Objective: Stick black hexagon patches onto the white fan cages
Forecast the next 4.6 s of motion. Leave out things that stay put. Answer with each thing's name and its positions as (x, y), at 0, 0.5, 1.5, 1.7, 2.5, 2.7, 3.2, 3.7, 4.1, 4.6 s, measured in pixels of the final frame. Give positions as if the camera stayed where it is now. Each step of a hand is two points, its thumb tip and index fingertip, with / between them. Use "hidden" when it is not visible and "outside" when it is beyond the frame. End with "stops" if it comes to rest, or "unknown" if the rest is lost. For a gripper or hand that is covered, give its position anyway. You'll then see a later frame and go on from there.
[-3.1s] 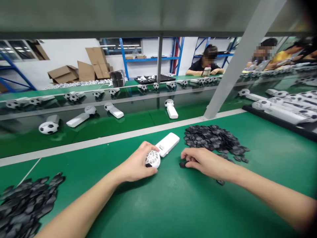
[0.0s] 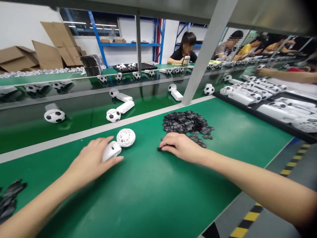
white soccer-ball handheld fan: (119, 144) (130, 149) (127, 152) (129, 153) (133, 154) (130, 152) (128, 152) (130, 152) stops
black hexagon patch: (159, 149) (153, 151) (136, 157) (138, 158) (140, 158) (132, 158) stops
black hexagon patch: hidden hidden hidden hidden hidden hidden (155, 147) (145, 155) (139, 160) (140, 159)
left hand: (120, 156)/(113, 138) (143, 154)/(135, 135) (142, 159)/(137, 139) (142, 158)/(137, 139) (135, 160)/(137, 143) (127, 154)/(139, 140) (126, 154)/(139, 143) (146, 166)/(138, 140) (146, 164)/(139, 141) (146, 163)/(139, 144)
right hand: (163, 148)/(160, 148) (163, 153)/(158, 152) (139, 155)/(134, 153) (140, 157)/(138, 141) (159, 137)/(158, 137) (164, 142)/(161, 141) (156, 148)/(148, 148) (149, 154)/(144, 157) (143, 158)/(144, 161) (141, 160)/(138, 144)

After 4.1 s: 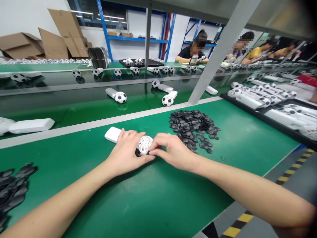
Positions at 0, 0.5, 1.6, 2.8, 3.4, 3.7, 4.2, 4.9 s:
white soccer-ball handheld fan: (141, 144) (141, 144) (140, 144) (142, 136) (143, 137) (142, 137) (145, 137) (146, 135)
black hexagon patch: (148, 153) (149, 152) (146, 156) (136, 150) (134, 149) (135, 150) (136, 149) hidden
black hexagon patch: hidden hidden hidden (163, 141) (161, 144) (146, 152) (147, 151) (133, 147)
left hand: (154, 157)/(146, 135) (154, 156)/(147, 138) (150, 160)/(151, 139) (147, 156)/(151, 139) (144, 156)/(149, 138) (146, 157)/(149, 138) (149, 155)/(153, 139) (139, 152)/(148, 135)
right hand: (152, 151)/(153, 155) (150, 153)/(147, 138) (161, 126)/(160, 124) (164, 135)/(162, 135) (163, 143)/(159, 145) (149, 150)/(149, 153) (149, 145)/(153, 144) (175, 130)/(174, 133)

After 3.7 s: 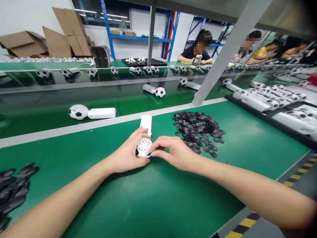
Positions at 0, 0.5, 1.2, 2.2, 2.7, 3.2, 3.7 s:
white soccer-ball handheld fan: (145, 139) (149, 140) (150, 138) (143, 138) (140, 139) (138, 136) (138, 134)
black hexagon patch: (149, 155) (150, 154) (135, 149) (132, 146) stops
left hand: (148, 160)/(152, 140) (151, 158)/(155, 142) (141, 154)/(151, 137) (140, 152)/(149, 138) (145, 152)/(149, 139) (142, 150)/(148, 138) (141, 149)/(149, 138)
right hand: (152, 153)/(152, 156) (152, 148)/(156, 147) (178, 132)/(177, 135) (150, 147)/(145, 148) (146, 147)/(146, 150) (146, 145)/(149, 147) (144, 145)/(148, 144)

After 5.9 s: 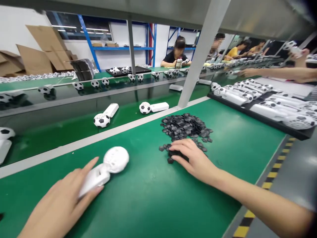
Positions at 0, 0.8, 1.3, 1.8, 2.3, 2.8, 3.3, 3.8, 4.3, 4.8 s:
white soccer-ball handheld fan: (105, 171) (132, 172) (125, 175) (132, 170) (130, 164) (130, 165) (129, 166) (128, 167) (127, 170) (125, 171)
black hexagon patch: hidden (158, 145) (139, 166) (142, 166) (131, 167) (132, 166) (133, 165) (131, 167) (131, 169) (131, 170)
left hand: (98, 186)/(99, 161) (146, 166)/(137, 140) (147, 167)/(140, 147) (143, 169)/(138, 146) (123, 162)/(140, 146) (125, 163)/(140, 145) (126, 161)/(138, 143) (124, 164)/(137, 145) (144, 176)/(139, 146) (149, 170)/(140, 149)
right hand: (173, 156)/(169, 150) (159, 146)/(157, 147) (143, 165)/(146, 167) (153, 147)/(153, 142) (165, 148)/(165, 147) (158, 150)/(157, 151) (160, 151)/(159, 153) (158, 147)/(155, 147) (148, 163)/(144, 167) (145, 166)/(146, 164)

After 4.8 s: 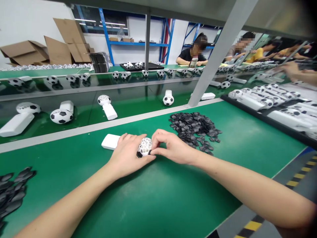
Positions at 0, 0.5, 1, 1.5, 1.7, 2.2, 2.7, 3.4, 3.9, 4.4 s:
white soccer-ball handheld fan: (140, 145) (140, 144) (146, 143) (144, 141) (144, 143) (144, 144) (147, 144) (147, 141) stops
black hexagon patch: (150, 152) (147, 153) (138, 155) (136, 155) hidden hidden hidden hidden hidden hidden
black hexagon patch: hidden hidden hidden hidden hidden (164, 146) (159, 149) (153, 155) (149, 154) (133, 150)
left hand: (155, 156)/(149, 137) (153, 161)/(146, 136) (147, 164)/(154, 144) (145, 163)/(155, 140) (145, 166)/(156, 140) (141, 166)/(154, 144) (144, 165)/(156, 144) (155, 160)/(155, 141) (154, 161)/(155, 143) (138, 155)/(146, 139)
right hand: (152, 152)/(154, 150) (170, 152)/(168, 149) (169, 149)/(166, 149) (165, 153)/(165, 151) (165, 153)/(168, 153) (165, 144)/(162, 146) (161, 150)/(156, 151) (155, 155)/(158, 155) (170, 144)/(171, 144) (173, 151)/(169, 153)

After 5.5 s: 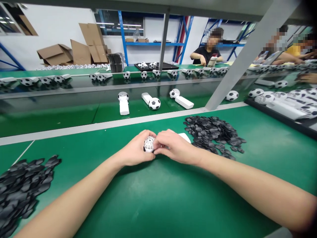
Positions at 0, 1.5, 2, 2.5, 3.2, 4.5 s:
white soccer-ball handheld fan: (155, 143) (109, 107) stops
white soccer-ball handheld fan: hidden outside outside (8, 124) (139, 152) (167, 156)
left hand: (154, 155)/(157, 141) (137, 153)/(128, 135) (23, 108)/(16, 103) (45, 122)/(39, 120) (136, 173)/(149, 152) (176, 169)/(178, 147)

